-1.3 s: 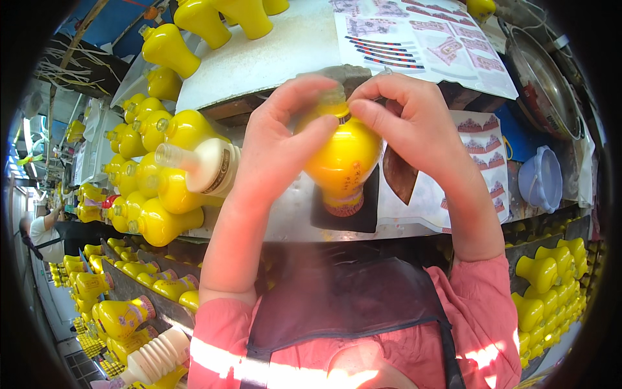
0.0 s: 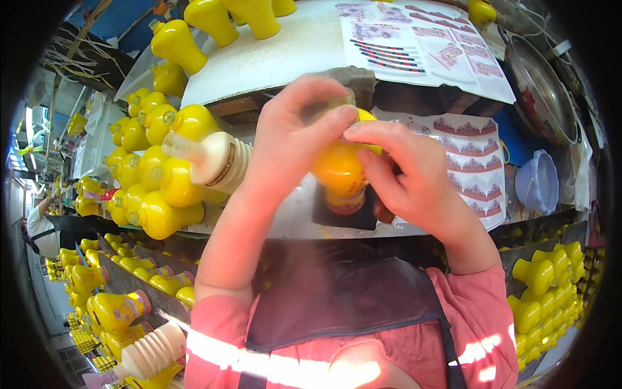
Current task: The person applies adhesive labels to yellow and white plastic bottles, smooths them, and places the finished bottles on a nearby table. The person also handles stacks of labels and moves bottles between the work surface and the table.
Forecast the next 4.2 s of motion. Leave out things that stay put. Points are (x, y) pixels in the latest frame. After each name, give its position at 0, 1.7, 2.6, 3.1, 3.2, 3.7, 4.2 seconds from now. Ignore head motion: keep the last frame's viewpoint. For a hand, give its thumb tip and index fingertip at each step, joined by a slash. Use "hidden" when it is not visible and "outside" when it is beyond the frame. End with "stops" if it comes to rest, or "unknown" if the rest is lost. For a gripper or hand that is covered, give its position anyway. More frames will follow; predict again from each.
brown scraper card: (383, 206) hidden (391, 165) (398, 161) (397, 163) (391, 187) (401, 198)
left hand: (343, 111)/(343, 100) (321, 142)/(308, 129) (316, 126)/(312, 91) (320, 133)/(313, 92) (321, 134)/(314, 93) (309, 114)/(310, 96) (315, 125)/(312, 106)
right hand: (369, 149)/(359, 135) (358, 206)/(346, 186) (332, 120)/(330, 110) (339, 116)/(337, 118) (339, 117)/(335, 119) (356, 119)/(347, 108) (366, 139)/(350, 122)

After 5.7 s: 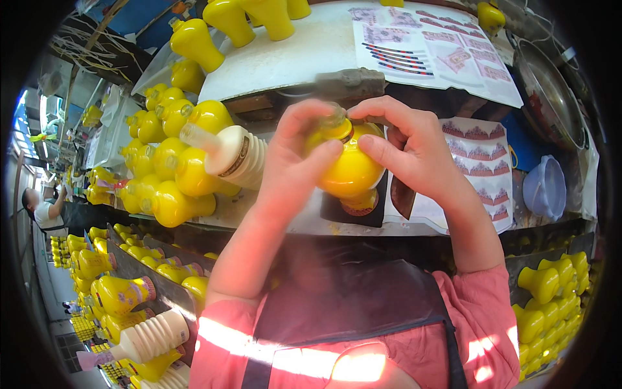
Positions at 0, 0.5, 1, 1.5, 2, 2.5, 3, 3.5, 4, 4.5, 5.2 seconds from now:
yellow vase-shaped bottle with decals: (348, 163) (346, 165) (354, 165) (377, 181) (370, 181) (358, 180) (259, 87) (235, 44) (237, 44) (231, 45) (231, 45)
cream ribbed bottle: (239, 158) (239, 158) (239, 158) (239, 158) (239, 158) (239, 158) (239, 158) (239, 158) (239, 158) (241, 163) (332, 143)
brown scraper card: (402, 196) (406, 204) (410, 213) (413, 221) (373, 257) (404, 262) (438, 231) (446, 215) (434, 201) (427, 203) (405, 201)
left hand: (335, 146)/(327, 107) (322, 140)/(331, 106) (328, 142)/(339, 108) (361, 157)/(358, 143) (358, 140)/(343, 142) (339, 161)/(327, 157) (209, 39)/(200, 44) (212, 11)/(204, 14) (212, 11)/(204, 15) (212, 131)/(204, 122) (305, 40)/(293, 41)
right hand: (369, 142)/(357, 117) (363, 174)/(344, 163) (369, 174)/(353, 159) (393, 142)/(383, 122) (365, 202)/(363, 174) (384, 203)/(375, 190) (424, 173)/(419, 160) (432, 164)/(427, 152) (417, 152)/(412, 143) (407, 156)/(402, 149) (369, 165)/(364, 121)

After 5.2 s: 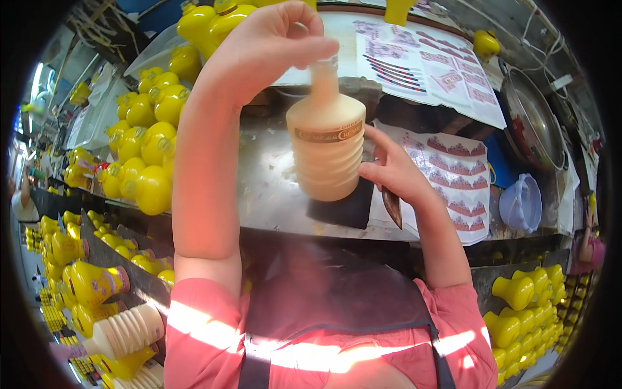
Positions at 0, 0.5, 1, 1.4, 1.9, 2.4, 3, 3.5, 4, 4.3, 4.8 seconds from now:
cream ribbed bottle: (327, 144) (307, 155) (334, 145) (327, 143) (327, 144) (332, 146) (351, 131) stops
brown scraper card: (392, 204) (401, 202) (408, 200) (541, 152) (542, 147) (542, 141) (532, 146) (488, 183) (476, 190) (484, 188) (472, 184)
silver label with gold crest: hidden hidden hidden (523, 127) (512, 115) (533, 124) (520, 97) (456, 128) (450, 141) (451, 148) (447, 142)
white label backing paper: hidden hidden hidden (523, 127) (511, 115) (533, 124) (519, 97) (457, 124) (450, 139) (452, 145) (448, 138)
left hand: (324, 42)/(312, 41) (297, 168)/(281, 129) (330, 126)/(328, 115) (331, 162)/(312, 118) (334, 164)/(311, 118) (336, 163)/(311, 120) (460, 131)/(451, 122) (438, 105)/(449, 102) (445, 133)/(443, 119) (445, 137)/(442, 129) (437, 134)/(435, 124)
right hand: (360, 168)/(358, 127) (327, 173)/(331, 140) (388, 158)/(391, 139) (539, 127)/(539, 132) (512, 130)/(511, 130) (542, 114)/(542, 110) (527, 103)/(527, 92) (484, 141)/(488, 132) (466, 143)/(464, 145) (473, 143)/(470, 142) (486, 139)/(481, 137)

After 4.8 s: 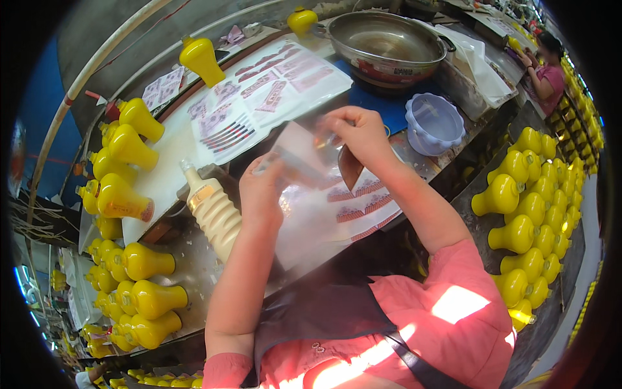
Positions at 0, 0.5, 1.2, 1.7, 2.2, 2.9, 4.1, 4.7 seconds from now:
cream ribbed bottle: (217, 217) (217, 217) (217, 217) (217, 217) (217, 217) (217, 217) (231, 218) (231, 217)
brown scraper card: (350, 167) (382, 180) (382, 151) (380, 130) (388, 136) (376, 192) (467, 129) (320, 258)
silver label with gold crest: (299, 156) (305, 156) (367, 120) (371, 97) (404, 93) (314, 170) (442, 113) (257, 231)
white label backing paper: (299, 151) (308, 150) (365, 120) (370, 98) (378, 115) stops
left hand: (281, 160)/(278, 151) (291, 158)/(287, 148) (300, 160)/(296, 145) (313, 181)/(314, 166) (305, 186)/(307, 172) (305, 184)/(306, 177) (238, 256)/(214, 240) (254, 255)/(217, 239)
right hand: (330, 119)/(327, 121) (345, 151)/(344, 152) (381, 113)/(377, 115) (380, 94)/(380, 93) (390, 96)/(390, 93) (330, 143)/(324, 140) (455, 108)/(461, 108) (275, 223)/(277, 223)

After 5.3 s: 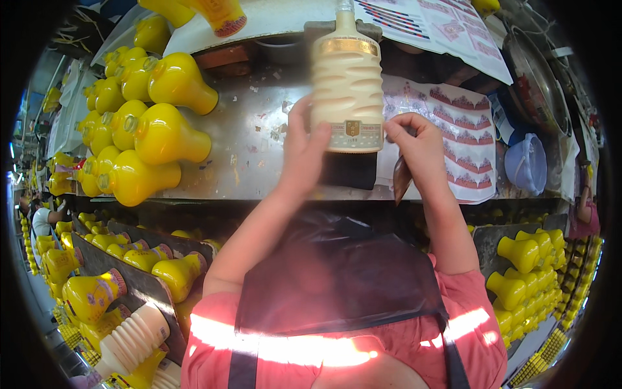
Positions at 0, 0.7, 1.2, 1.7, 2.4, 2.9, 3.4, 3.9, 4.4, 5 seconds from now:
brown scraper card: (400, 179) (386, 194) (384, 194) (387, 194) (386, 192) (390, 195) (387, 196) (399, 192) (407, 195) (400, 205)
silver label with gold crest: (352, 132) (351, 137) (351, 139) (352, 138) (354, 137) (355, 137) (354, 137) (357, 136) (363, 134) (332, 137)
left hand: (326, 121)/(314, 98) (319, 126)/(310, 98) (331, 131)/(311, 100) (321, 130)/(310, 99) (324, 132)/(314, 100) (320, 133)/(312, 101) (326, 135)/(313, 101) (345, 155)/(300, 97) (344, 155)/(317, 105) (334, 155)/(310, 107)
right hand: (385, 121)/(384, 121) (368, 138)/(377, 113) (367, 139)/(377, 113) (376, 133)/(378, 113) (375, 132)/(380, 112) (374, 135)/(381, 110) (370, 139)/(381, 111) (392, 127)/(392, 109) (398, 135)/(393, 115) (392, 146)/(387, 122)

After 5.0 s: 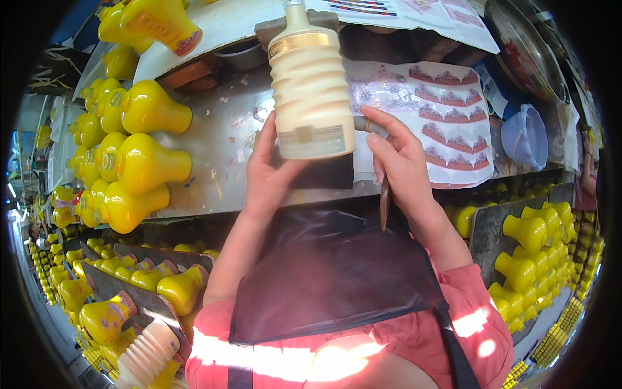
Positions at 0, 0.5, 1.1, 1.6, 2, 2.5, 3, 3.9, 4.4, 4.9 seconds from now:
brown scraper card: (384, 202) (367, 190) (368, 188) (376, 183) (333, 123) (347, 152) (358, 140) (346, 116) (353, 152) (363, 150)
silver label with gold crest: (305, 138) (317, 136) (319, 136) (323, 135) (320, 140) (318, 136) (321, 135) (333, 131) (323, 133) (321, 133)
left hand: (308, 157)/(279, 111) (291, 135)/(278, 112) (294, 135)/(279, 112) (296, 135)/(278, 110) (313, 145)/(278, 112) (299, 136)/(279, 110) (314, 156)/(279, 113) (319, 152)/(280, 113) (295, 132)/(273, 109) (290, 130)/(278, 111)
right hand: (366, 140)/(360, 114) (340, 130)/(338, 114) (341, 131)/(338, 117) (362, 115)/(351, 115) (343, 128)/(337, 104) (351, 144)/(359, 125) (369, 130)/(370, 110) (340, 127)/(342, 104) (353, 139)/(362, 126) (366, 132)/(370, 124)

